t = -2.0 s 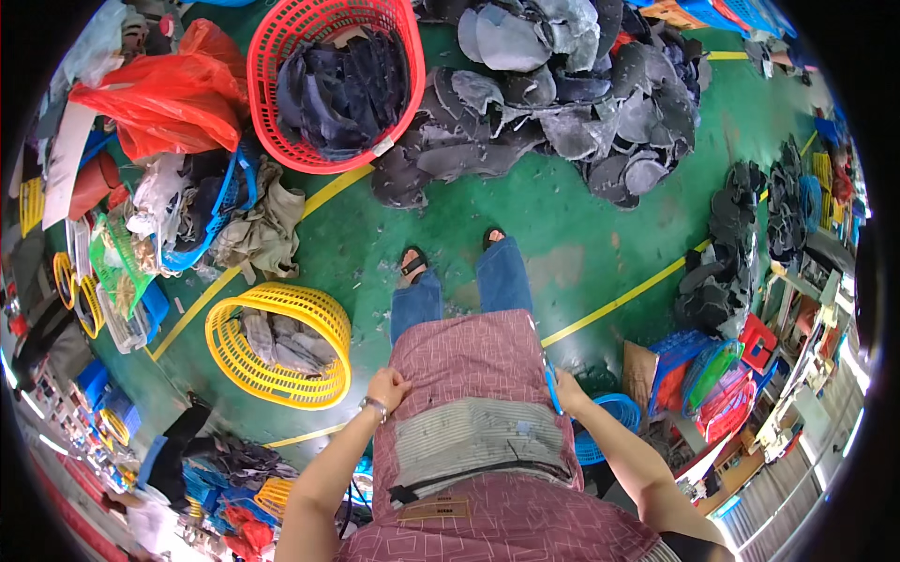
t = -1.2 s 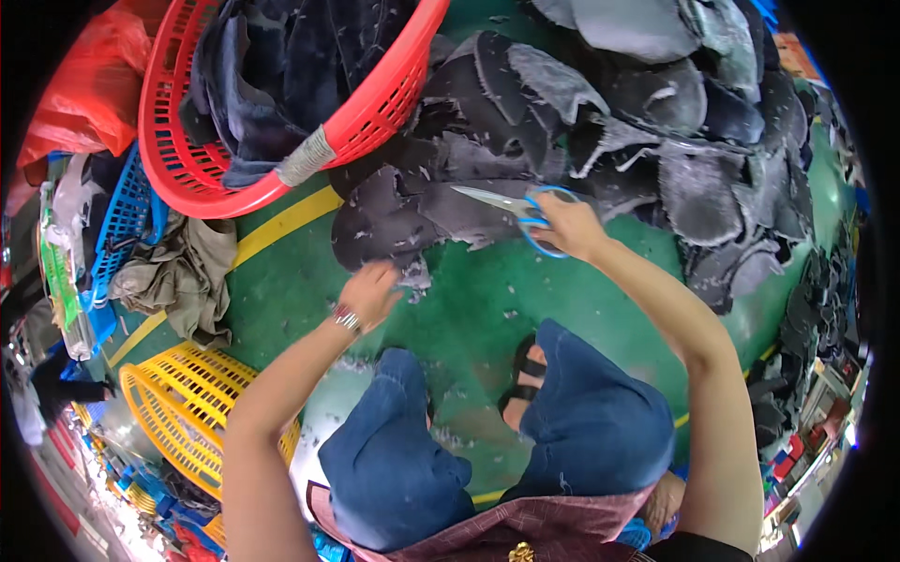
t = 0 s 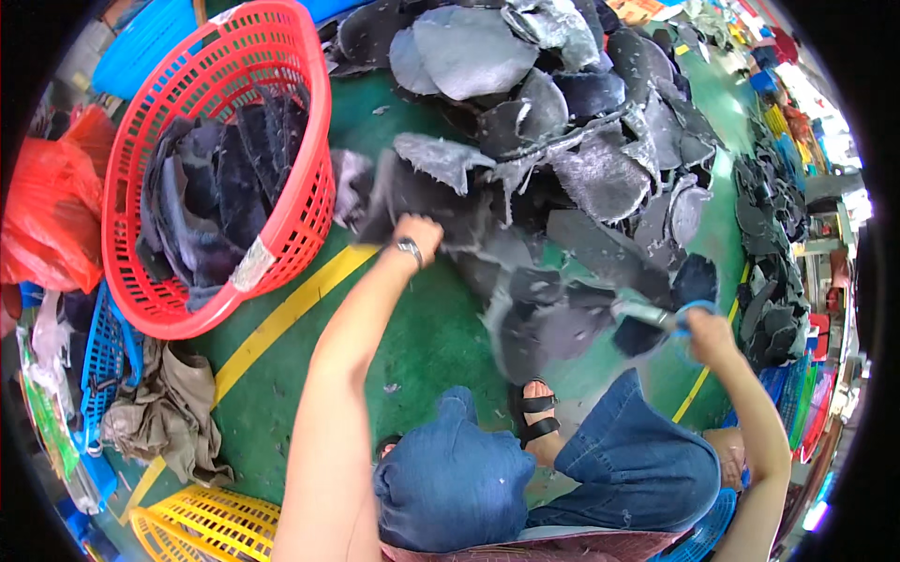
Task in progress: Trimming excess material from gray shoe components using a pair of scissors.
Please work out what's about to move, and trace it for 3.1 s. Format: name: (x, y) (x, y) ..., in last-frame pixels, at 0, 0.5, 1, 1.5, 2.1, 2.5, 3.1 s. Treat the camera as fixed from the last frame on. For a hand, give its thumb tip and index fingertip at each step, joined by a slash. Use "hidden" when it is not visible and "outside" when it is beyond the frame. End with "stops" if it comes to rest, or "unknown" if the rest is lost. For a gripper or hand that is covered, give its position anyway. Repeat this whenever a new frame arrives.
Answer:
blue-handled scissors: (669, 320) (748, 278) (613, 237) (520, 184) (482, 310) (448, 310) (679, 171)
red plastic basket: (218, 176) (218, 176) (220, 163) (217, 127) stops
chain of gray fabric shoe pieces: (485, 239) (526, 284) (553, 265) (556, 218) (535, 256) (547, 218) (596, 139)
left hand: (425, 247)/(431, 236) (475, 364)/(483, 332) (257, 247)/(227, 248) (347, 239)/(342, 212) (530, 175)/(522, 163) (549, 151)/(549, 133) (428, 129)/(417, 120)
right hand: (695, 336)/(689, 320) (755, 289)/(760, 273) (607, 243)/(614, 231) (494, 202)/(510, 197) (482, 325)/(479, 306) (468, 335)/(467, 307) (661, 164)/(665, 168)

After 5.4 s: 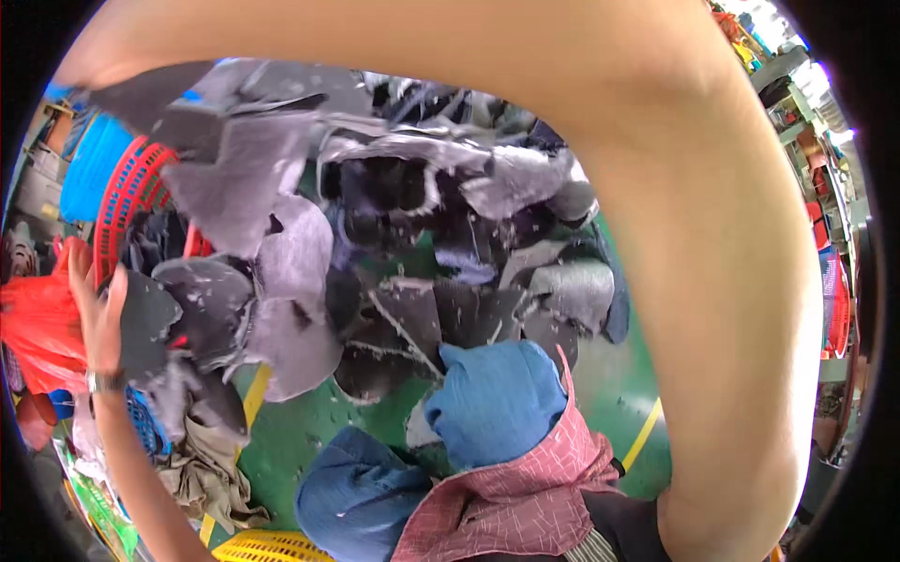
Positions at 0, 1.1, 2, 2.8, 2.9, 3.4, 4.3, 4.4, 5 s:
blue-handled scissors: hidden (394, 238) (424, 216) (236, 405) (250, 405) (357, 288) (513, 230) (476, 249) (408, 319)
chain of gray fabric shoe pieces: (260, 239) (398, 241) (321, 285) (257, 445) (267, 442) (339, 335) (413, 286) (401, 308) (342, 351)
left hand: (108, 269)/(83, 237) (391, 351)/(367, 290) (218, 372)/(189, 376) outside outside (305, 400)/(295, 400) (262, 343)/(259, 341) (247, 380)/(244, 378) (293, 424)/(283, 409)
right hand: outside (382, 277)/(387, 255) (418, 239)/(424, 231) (265, 384)/(253, 363) (275, 403)/(258, 382) (368, 283)/(363, 278) (518, 230)/(521, 215) (484, 263)/(484, 247) (413, 312)/(413, 304)

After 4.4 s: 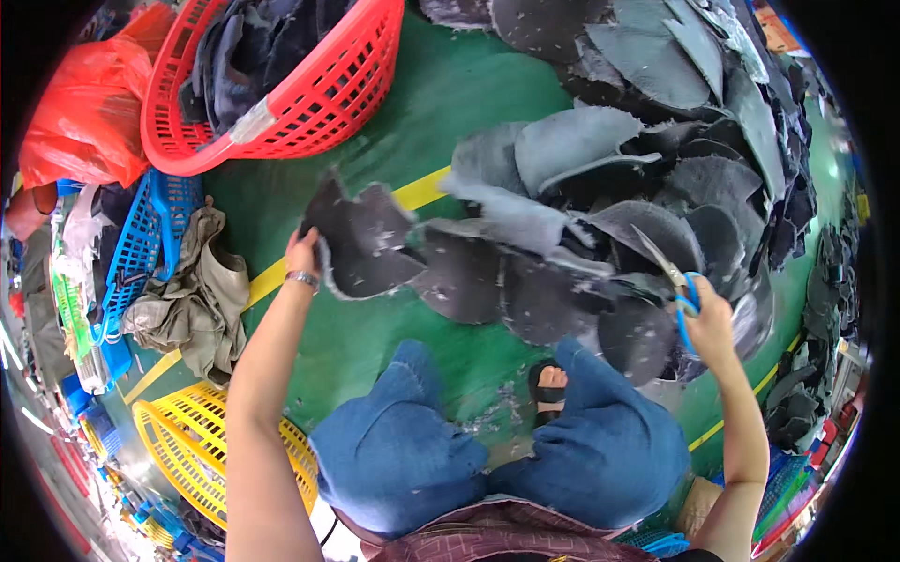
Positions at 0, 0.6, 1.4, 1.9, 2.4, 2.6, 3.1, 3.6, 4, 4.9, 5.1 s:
blue-handled scissors: (678, 281) (543, 272) (424, 247) (375, 310) (402, 306) (410, 277) (388, 299) (368, 301) (430, 301) (413, 305) (399, 308)
chain of gray fabric shoe pieces: (541, 253) (446, 256) (442, 241) (484, 219) (479, 214) (485, 208) (480, 216) (478, 219) (500, 208) (498, 216) (486, 218)
stack of gray fabric shoe pieces: hidden hidden hidden (350, 333) (326, 368) (363, 320) (361, 328) (356, 329) (276, 346) (342, 295) (337, 304)
left hand: (311, 230)/(309, 223) (340, 301)/(338, 280) (336, 298)/(337, 297) (329, 299)/(321, 300) (336, 346)/(331, 339) (352, 275)/(348, 261) (346, 304)/(343, 291) (340, 312)/(337, 302) (280, 361)/(291, 314) (332, 281)/(328, 261) (324, 290)/(320, 274)
right hand: (674, 302)/(685, 285) (555, 271)/(560, 261) (429, 271)/(421, 234) (366, 317)/(400, 335) (390, 320)/(429, 313) (399, 291)/(443, 281) (377, 315)/(409, 287) (364, 321)/(395, 299) (415, 317)/(444, 313) (398, 321)/(431, 313) (388, 330)/(423, 324)

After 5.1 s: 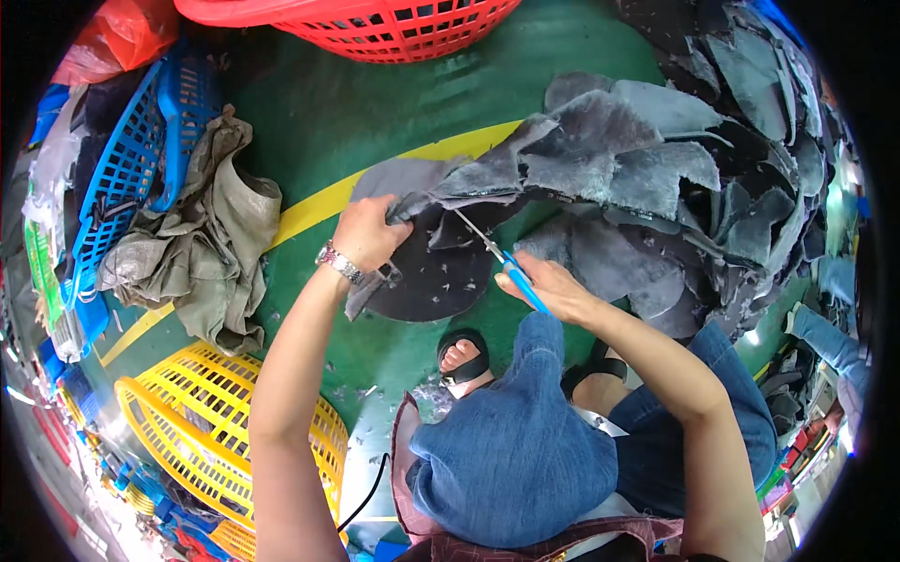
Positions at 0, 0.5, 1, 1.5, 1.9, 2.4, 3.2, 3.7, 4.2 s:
blue-handled scissors: (502, 257) (489, 256) (560, 270) (558, 279) (556, 289) (553, 280) (547, 284) (471, 237) (482, 230)
chain of gray fabric shoe pieces: (612, 176) (614, 175) (623, 182) (640, 193) (642, 191) (643, 194) (634, 191) stops
stack of gray fabric shoe pieces: (419, 246) (421, 257) (363, 121) (464, 202) (464, 204) (463, 206) (443, 194) (409, 182) (406, 233)
left hand: (407, 227)/(397, 206) (411, 232)/(396, 228) (389, 183)/(378, 159) (463, 212)/(462, 171) (458, 215)/(453, 176) (457, 215)/(446, 172) (422, 212)/(409, 176) (381, 256)/(389, 212) (434, 315)/(451, 292)
right hand: (498, 282)/(521, 277) (484, 279)/(509, 271) (551, 294)/(572, 286) (557, 297)/(558, 305) (568, 297)/(554, 327) (560, 286)/(544, 319) (550, 302)/(543, 327) (448, 268)/(440, 284) (435, 253)/(430, 250)

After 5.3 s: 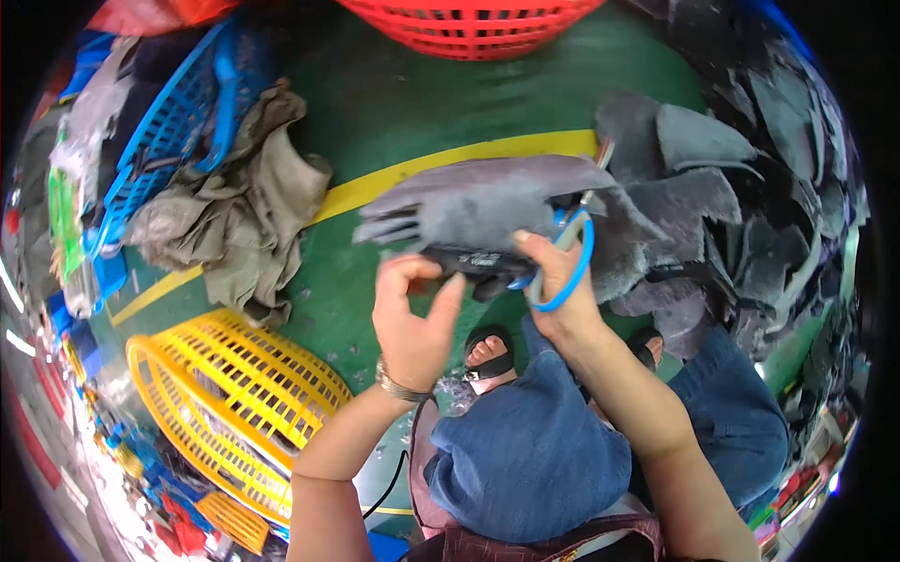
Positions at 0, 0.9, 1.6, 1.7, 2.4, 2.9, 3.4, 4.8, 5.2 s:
blue-handled scissors: (579, 218) (446, 260) (467, 285) (491, 278) (218, 272) (754, 251) (788, 339) (691, 198) (522, 307)
yellow plastic basket: (236, 414) (236, 414) (271, 429) (287, 387) (248, 405) (266, 388) (278, 379) stops
crumpled khaki cloth: (239, 208) (239, 208) (239, 208) (239, 208) (206, 211) (240, 208) stops
chain of gray fabric shoe pieces: (668, 211) (668, 211) (668, 211) (668, 211) (668, 211) (668, 211) (700, 225) (603, 139) (561, 179)
stack of gray fabric shoe pieces: (485, 211) (222, 421) (300, 411) (300, 411) hidden hidden hidden hidden hidden
left hand: (471, 286)/(445, 270) (235, 469)/(227, 451) (258, 323)/(248, 320) (258, 308)/(247, 306) (288, 471)/(286, 459) (266, 367)/(222, 339) (622, 218)/(647, 206) (457, 244)/(443, 225) (418, 281)/(415, 276)
right hand: (529, 234)/(536, 219) (457, 306)/(472, 285) (483, 328)/(498, 305) (480, 331)/(493, 304) (260, 294)/(253, 241) (743, 278)/(759, 262) (776, 344)/(791, 341) (688, 214)/(685, 188) (529, 315)/(552, 304)

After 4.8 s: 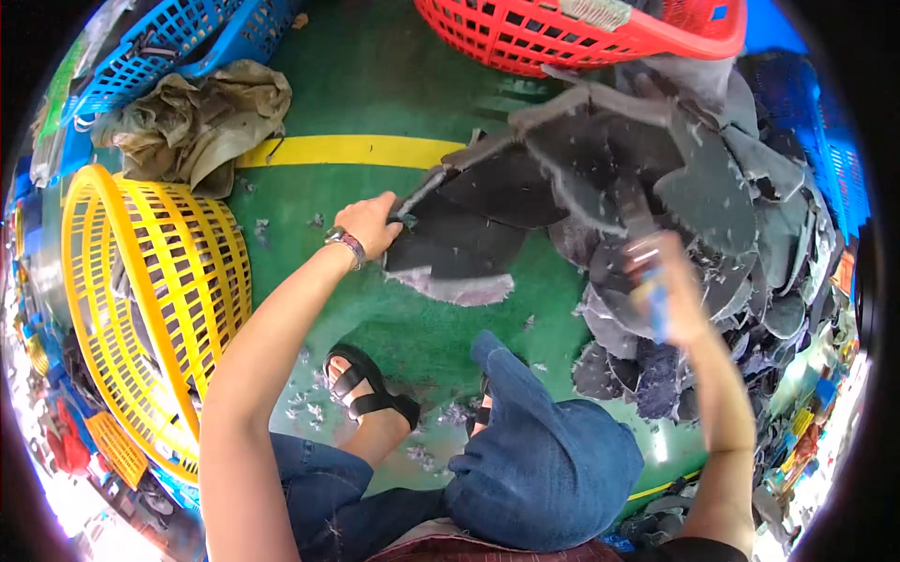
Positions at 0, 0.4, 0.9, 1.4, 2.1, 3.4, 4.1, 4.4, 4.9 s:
blue-handled scissors: (647, 260) (437, 314) (408, 290) (449, 294) (475, 258) (511, 226) (472, 247) (473, 254) (538, 245)
chain of gray fabric shoe pieces: (577, 176) (518, 200) (510, 204) (515, 195) (553, 194) (594, 179) (569, 188) (571, 193) (581, 196)
stack of gray fabric shoe pieces: hidden (363, 306) (320, 323) (371, 330) (404, 279) (428, 245) (401, 279) (399, 283) (369, 322)
left hand: (393, 231)/(386, 209) (342, 256)/(341, 251) (338, 271)/(335, 273) (350, 277)/(344, 280) (389, 220)/(387, 206) (425, 195)/(426, 177) (401, 233)/(398, 219) (400, 238)/(397, 224) (389, 284)/(404, 272)
right hand: (639, 274)/(644, 249) (441, 324)/(470, 321) (399, 302)/(439, 317) (442, 308)/(452, 318) (462, 269)/(470, 289) (498, 239)/(511, 220) (465, 263)/(488, 275) (463, 268)/(483, 286) (533, 256)/(531, 273)

